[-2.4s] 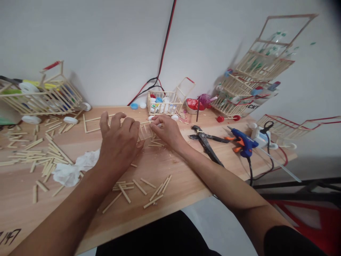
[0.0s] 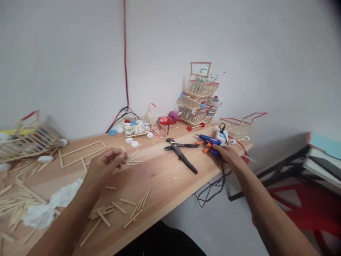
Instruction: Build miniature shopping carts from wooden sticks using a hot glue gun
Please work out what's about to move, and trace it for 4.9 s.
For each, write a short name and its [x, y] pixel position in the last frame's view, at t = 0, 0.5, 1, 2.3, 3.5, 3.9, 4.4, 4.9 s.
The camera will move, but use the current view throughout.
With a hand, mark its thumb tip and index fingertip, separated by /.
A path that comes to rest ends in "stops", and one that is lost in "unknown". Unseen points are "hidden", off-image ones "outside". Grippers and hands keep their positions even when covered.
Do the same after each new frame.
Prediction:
blue hot glue gun: [212, 143] [194, 135] [151, 142] [150, 143] [152, 143] [148, 151] [145, 151] [145, 151]
short wooden stick: [123, 150] [124, 152] [118, 150] [118, 150] [110, 146] [107, 148] stops
left hand: [127, 155]/[126, 156] [126, 155]/[129, 157] [119, 152]/[118, 152] [119, 152]/[119, 152] [114, 149]/[113, 150] [108, 148]/[108, 151] stops
right hand: [211, 145]/[214, 153] [191, 142]/[185, 144] [148, 149]/[145, 155] [148, 153]/[152, 161] [150, 150]/[150, 159] [146, 161]/[148, 170] [143, 162]/[146, 170] [143, 162]/[147, 170]

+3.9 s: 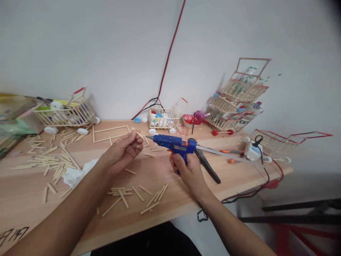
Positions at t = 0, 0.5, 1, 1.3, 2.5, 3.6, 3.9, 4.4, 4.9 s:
blue hot glue gun: [176, 144] [173, 144] [173, 144] [174, 144] [239, 150] [235, 150] stops
short wooden stick: [137, 132] [137, 133] [137, 132] [137, 132] [143, 135] [151, 140] [149, 139] [151, 138] [162, 128]
left hand: [139, 132]/[138, 135] [138, 131]/[137, 134] [136, 132]/[138, 135] [136, 132]/[137, 135] [148, 135]/[143, 136] [153, 142]/[153, 144] [153, 143]/[151, 145] [152, 141]/[148, 140] [140, 146]/[135, 136]
right hand: [173, 154]/[172, 164] [170, 154]/[170, 163] [170, 154]/[170, 164] [171, 153]/[170, 162] [239, 150]/[238, 151] [159, 143]/[155, 145] [152, 145]/[150, 147] [153, 144]/[152, 143] [163, 131]/[163, 132]

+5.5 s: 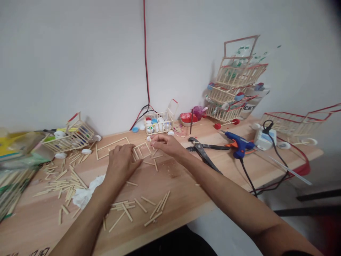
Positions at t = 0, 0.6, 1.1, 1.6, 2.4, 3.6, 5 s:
ladder-shaped wooden stick panel: [136, 153] [137, 158] [135, 160] [135, 160] [133, 160] [133, 160] [138, 163]
left hand: [140, 158]/[135, 147] [135, 152]/[136, 155] [139, 150]/[138, 154] [139, 150]/[138, 154] [143, 148]/[138, 154] [138, 145]/[134, 150] [145, 149]/[141, 153]
right hand: [151, 143]/[153, 146] [150, 146]/[150, 148] [150, 146]/[151, 150] [150, 147]/[153, 151] [149, 149]/[152, 153] [149, 146]/[151, 149] [147, 150]/[150, 153]

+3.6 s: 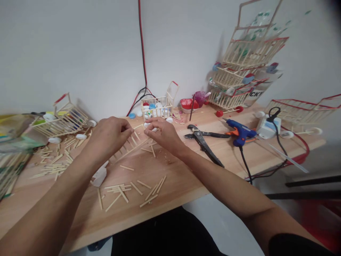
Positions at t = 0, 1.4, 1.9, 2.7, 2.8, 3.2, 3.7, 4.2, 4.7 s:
ladder-shaped wooden stick panel: [128, 146] [134, 149] [135, 150] [134, 151] [134, 151] [134, 150] [132, 147] [135, 147] [135, 146]
left hand: [132, 130]/[129, 135] [140, 134]/[137, 138] [144, 134]/[139, 137] [144, 134]/[140, 137] [143, 135]/[140, 137] [142, 136]/[139, 136] [137, 133]/[134, 133] [140, 134]/[138, 134] [140, 134]/[139, 134]

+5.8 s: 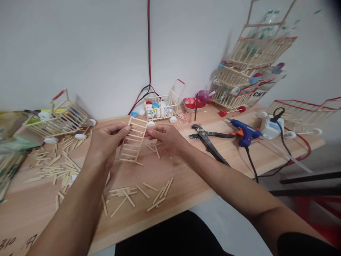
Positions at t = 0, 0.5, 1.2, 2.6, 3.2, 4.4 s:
ladder-shaped wooden stick panel: [134, 140] [140, 138] [143, 140] [142, 148] [141, 150] [140, 155]
short wooden stick: [139, 119] [141, 117] [138, 120] [141, 128] [142, 128] hidden
left hand: [136, 127]/[131, 125] [142, 130]/[140, 127] unknown
right hand: [147, 131]/[144, 133] [149, 129]/[150, 133] [149, 131]/[151, 133] [148, 131]/[150, 136] stops

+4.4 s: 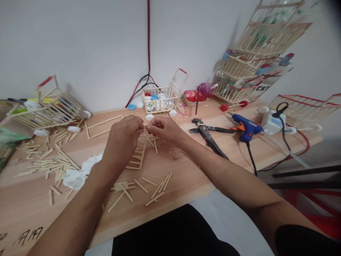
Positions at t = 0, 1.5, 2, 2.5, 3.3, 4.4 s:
ladder-shaped wooden stick panel: [137, 149] [135, 144] [142, 138] [145, 139] [147, 141] [142, 132]
left hand: [142, 128]/[146, 129] [133, 126]/[139, 128] [130, 117]/[136, 114] [142, 120]/[146, 120] [144, 122]/[147, 124] [145, 120]/[142, 123]
right hand: [144, 127]/[149, 130] [138, 129]/[144, 134] [145, 127]/[147, 128] [146, 125]/[148, 128] [146, 125]/[150, 130] [148, 120]/[151, 125]

